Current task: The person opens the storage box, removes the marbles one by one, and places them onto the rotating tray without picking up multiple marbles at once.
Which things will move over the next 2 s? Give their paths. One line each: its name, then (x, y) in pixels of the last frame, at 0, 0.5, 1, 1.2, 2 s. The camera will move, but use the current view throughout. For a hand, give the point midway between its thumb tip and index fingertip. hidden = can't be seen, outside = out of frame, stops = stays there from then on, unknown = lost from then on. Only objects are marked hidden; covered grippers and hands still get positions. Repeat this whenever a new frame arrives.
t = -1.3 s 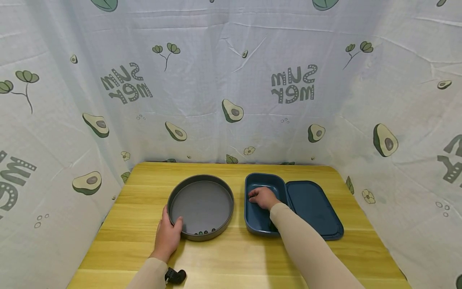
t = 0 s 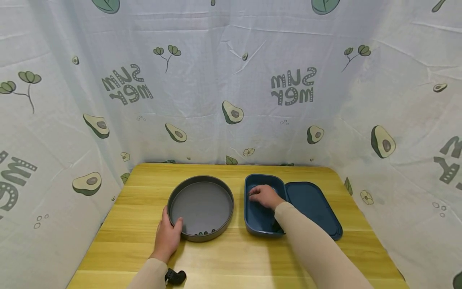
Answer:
small glass marble: hidden (246, 189) (231, 191) (226, 194) (215, 202)
right hand: (258, 198) (254, 191) (239, 195) (234, 197) (222, 205)

